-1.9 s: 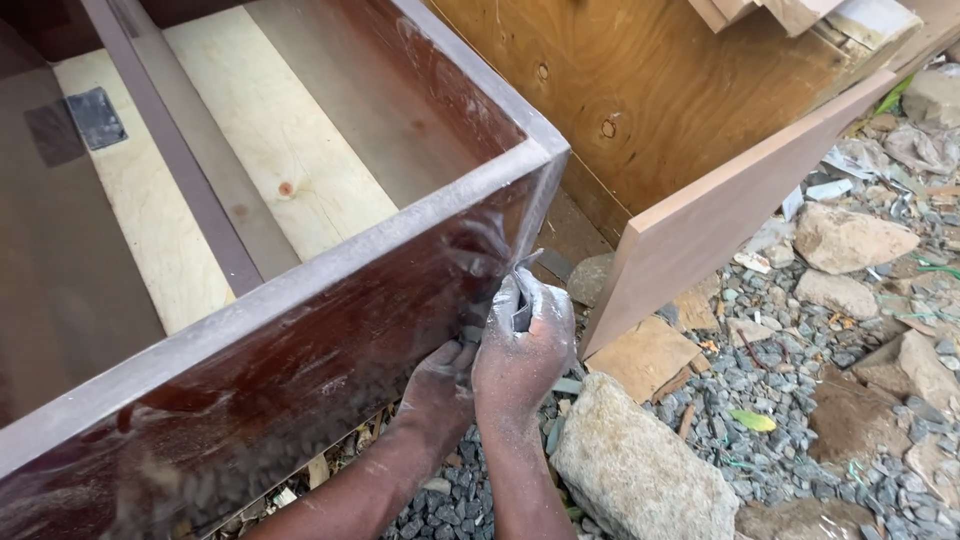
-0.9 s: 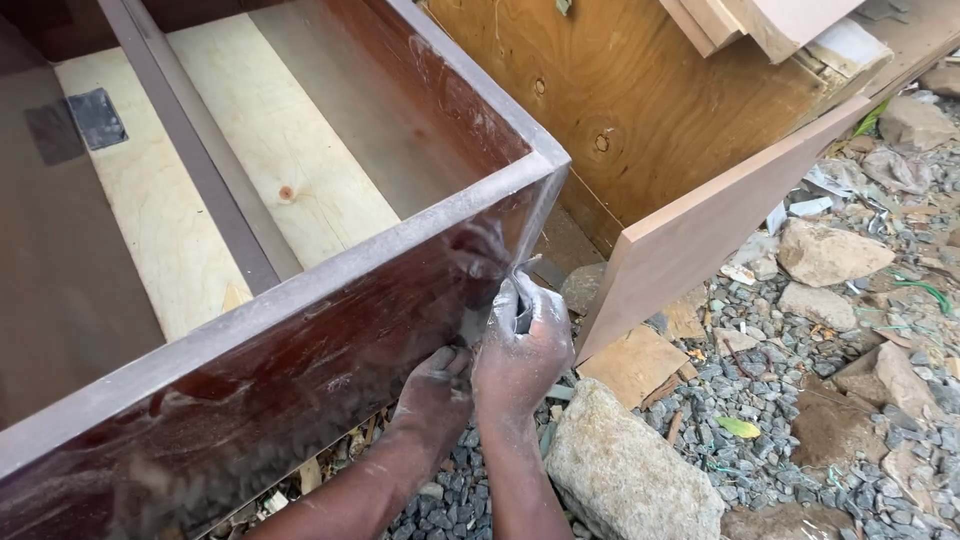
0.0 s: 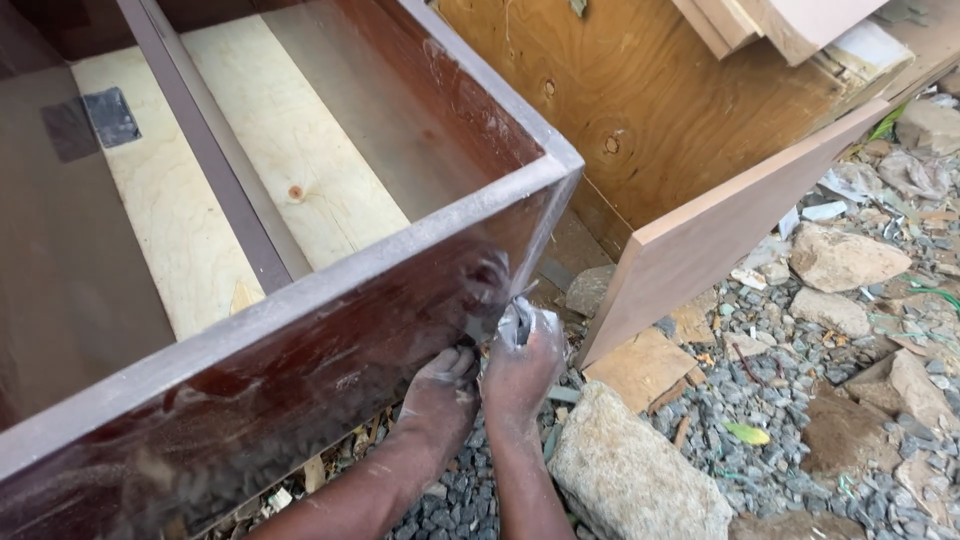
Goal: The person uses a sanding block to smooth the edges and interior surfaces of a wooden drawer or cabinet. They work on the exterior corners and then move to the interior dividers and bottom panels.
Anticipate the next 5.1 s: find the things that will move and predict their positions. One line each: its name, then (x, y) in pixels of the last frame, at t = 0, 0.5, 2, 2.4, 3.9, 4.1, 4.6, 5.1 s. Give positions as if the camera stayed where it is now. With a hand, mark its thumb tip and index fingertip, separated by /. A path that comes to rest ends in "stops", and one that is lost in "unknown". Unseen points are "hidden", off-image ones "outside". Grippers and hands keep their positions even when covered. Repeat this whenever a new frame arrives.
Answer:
dark gray sanding block with sandpaper: (519, 322) (511, 340) (521, 330) (522, 328) (536, 303) (564, 254) (542, 289) (535, 286)
left hand: (446, 428)/(468, 391) (447, 426)/(460, 402) (454, 413)/(467, 395) (448, 422)/(459, 402) (423, 418)/(434, 435) (425, 408)/(458, 404) (470, 361)/(492, 335) (471, 359)/(494, 327)
right hand: (517, 311)/(517, 300) (508, 318)/(511, 309) (506, 306)/(512, 302) (512, 312)/(513, 308) (525, 272)/(529, 263) (548, 232)/(552, 219) (537, 258)/(541, 245) (529, 263)/(531, 250)

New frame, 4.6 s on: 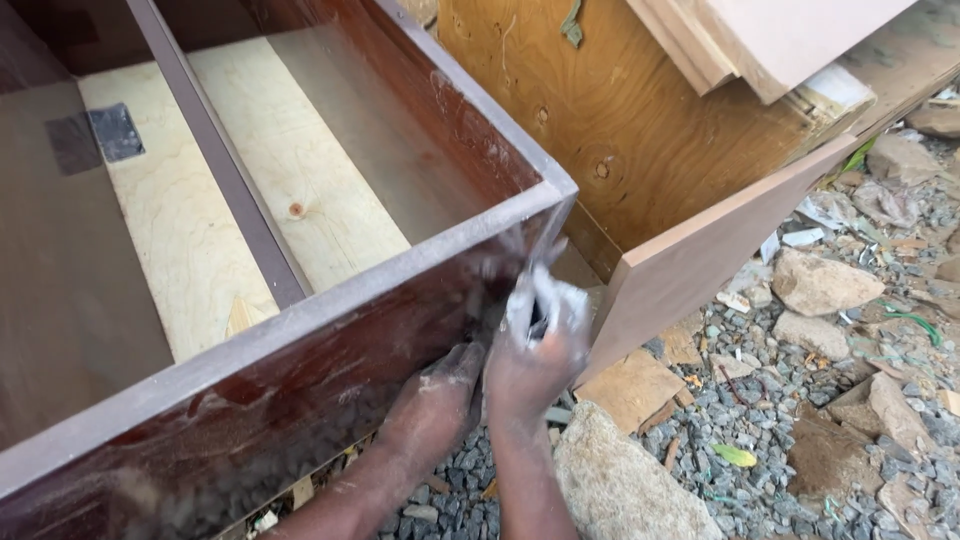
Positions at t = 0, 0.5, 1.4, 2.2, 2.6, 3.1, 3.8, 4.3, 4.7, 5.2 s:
dark gray sanding block with sandpaper: (537, 303) (531, 299) (597, 280) (578, 234) (585, 227) (597, 228) (598, 220) (599, 222) (556, 322) (515, 345)
left hand: (465, 374)/(487, 349) (467, 371)/(489, 341) (525, 272)/(546, 250) (519, 233)/(510, 242) (517, 227)/(508, 241) (541, 212)/(517, 228) (537, 218)/(515, 235) (546, 203)/(531, 217) (547, 198)/(531, 199) (486, 374)/(458, 377)
right hand: (533, 274)/(537, 262) (526, 278)/(528, 265) (582, 252)/(599, 238) (552, 205)/(573, 210) (555, 206)/(578, 221) (556, 202)/(578, 212) (559, 204)/(584, 220) (555, 210)/(581, 224) (546, 307)/(560, 302) (509, 337)/(517, 331)

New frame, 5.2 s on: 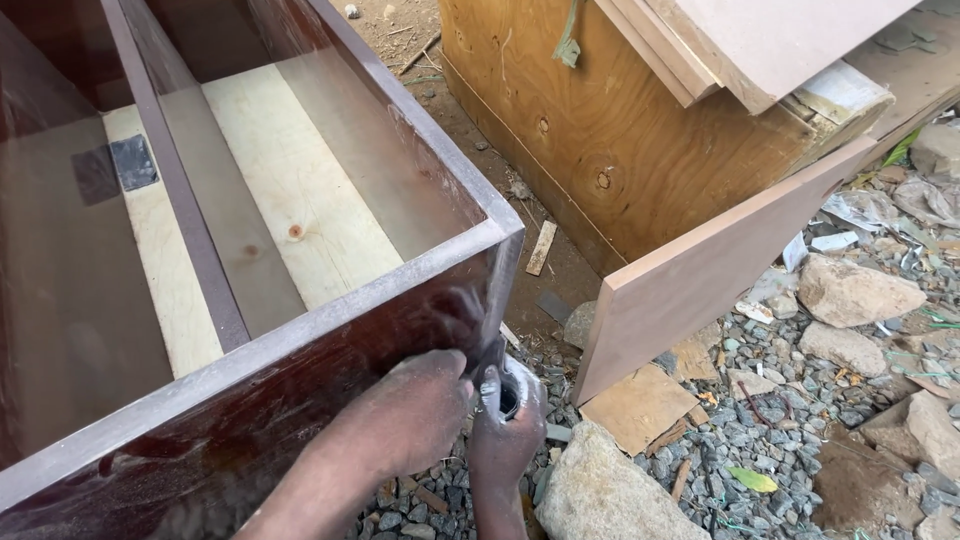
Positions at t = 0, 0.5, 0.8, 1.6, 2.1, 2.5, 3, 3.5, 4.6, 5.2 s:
dark gray sanding block with sandpaper: (499, 381) (488, 387) (488, 375) (482, 401) (484, 398) (480, 394) (483, 380) (592, 281) (397, 307) outside
left hand: (462, 416)/(435, 418) (450, 422)/(453, 427) (460, 420)/(465, 435) (426, 425)/(460, 401) (431, 425)/(461, 393) (432, 423)/(458, 400) (437, 419)/(457, 410) (464, 371)/(517, 324) outside outside
right hand: (492, 373)/(503, 365) (479, 365)/(484, 354) (483, 356)/(486, 349) (482, 390)/(485, 389) (477, 380)/(473, 383) (473, 375)/(476, 383) (481, 366)/(480, 374) (583, 247)/(608, 242) (383, 363)/(332, 297) outside/(133, 488)

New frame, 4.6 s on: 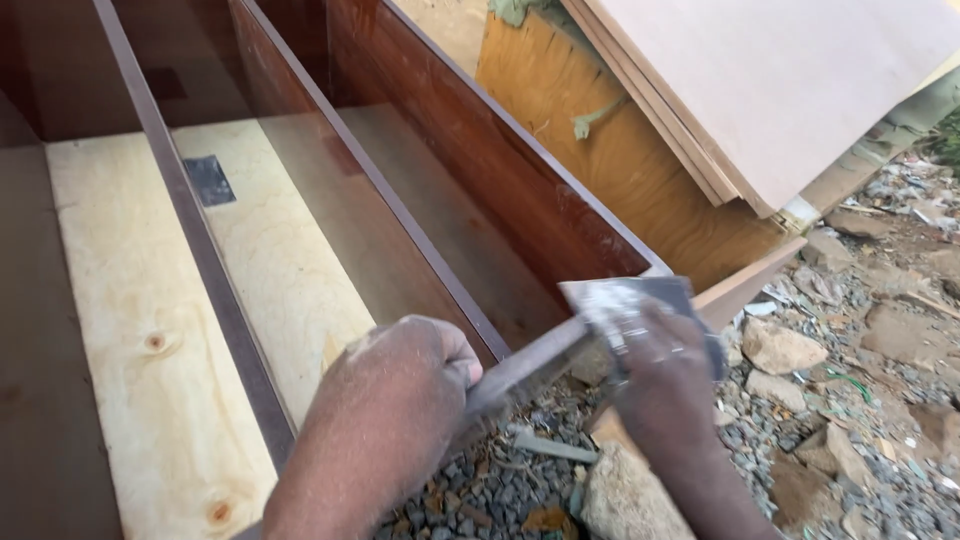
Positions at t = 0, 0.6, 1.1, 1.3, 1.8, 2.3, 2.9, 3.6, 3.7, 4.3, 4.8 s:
dark gray sanding block with sandpaper: (642, 324) (497, 491) outside (483, 458) outside outside outside hidden hidden hidden outside
left hand: (457, 375)/(467, 416) (352, 451)/(340, 532) outside outside unknown
right hand: (616, 362)/(594, 316) (482, 516)/(468, 437) outside outside/(383, 538) outside outside outside unknown

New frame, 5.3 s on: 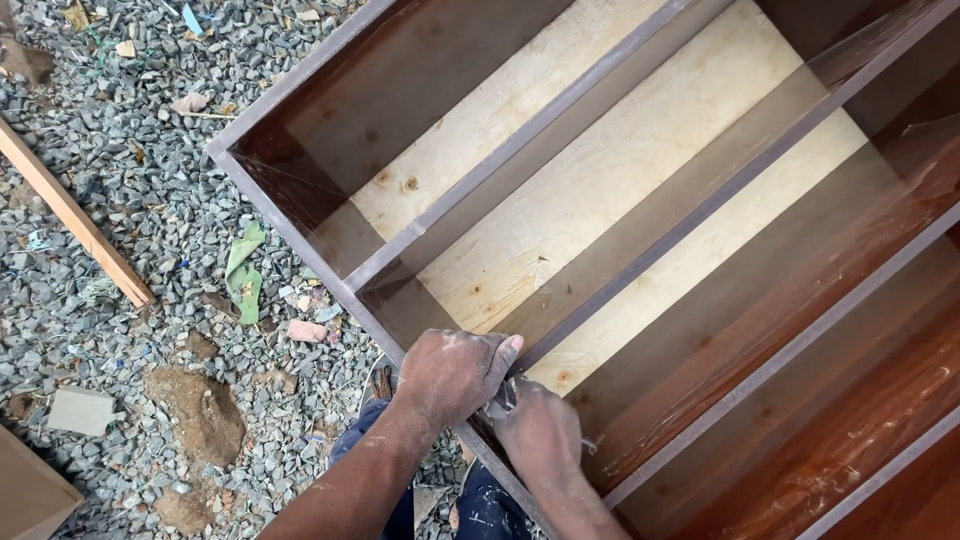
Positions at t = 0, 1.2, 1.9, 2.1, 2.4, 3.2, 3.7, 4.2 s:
dark gray sanding block with sandpaper: (518, 405) (541, 387) (519, 393) (517, 409) (512, 409) (527, 417) (514, 419) (581, 371)
left hand: (515, 345)/(498, 362) (516, 348)/(485, 376) (513, 351)/(489, 367) (524, 372)/(514, 354) (495, 379)/(515, 342) (518, 351)/(488, 372) (524, 360)/(498, 366) (521, 359)/(485, 383)
right hand: (500, 408)/(514, 397) (523, 381)/(523, 406) (508, 400)/(514, 399) (515, 413)/(513, 420) (516, 393)/(513, 404) (500, 402)/(504, 414) (535, 417)/(524, 405) (562, 357)/(566, 376)

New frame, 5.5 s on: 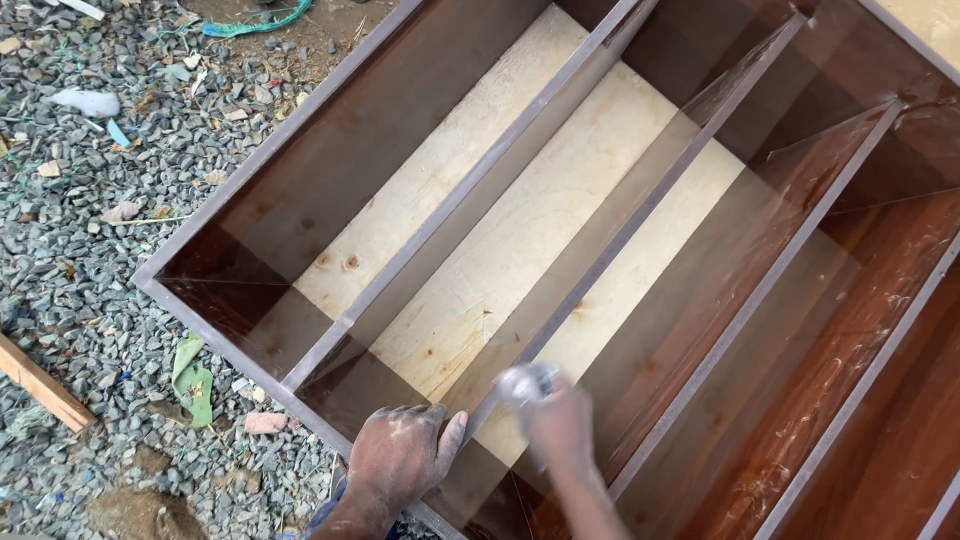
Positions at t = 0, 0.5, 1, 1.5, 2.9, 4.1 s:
dark gray sanding block with sandpaper: (530, 397) (550, 374) (549, 361) (564, 353) (593, 282) (574, 327)
left hand: (463, 416)/(430, 445) (441, 418)/(432, 437) (442, 411)/(428, 439) (507, 354)/(516, 347) (553, 285)/(563, 317) (592, 248)/(601, 257)
right hand: (509, 382)/(510, 392) (536, 367)/(537, 358) (555, 329)/(538, 345) (574, 314)/(570, 333) (607, 263)/(609, 282) (587, 283)/(584, 295)

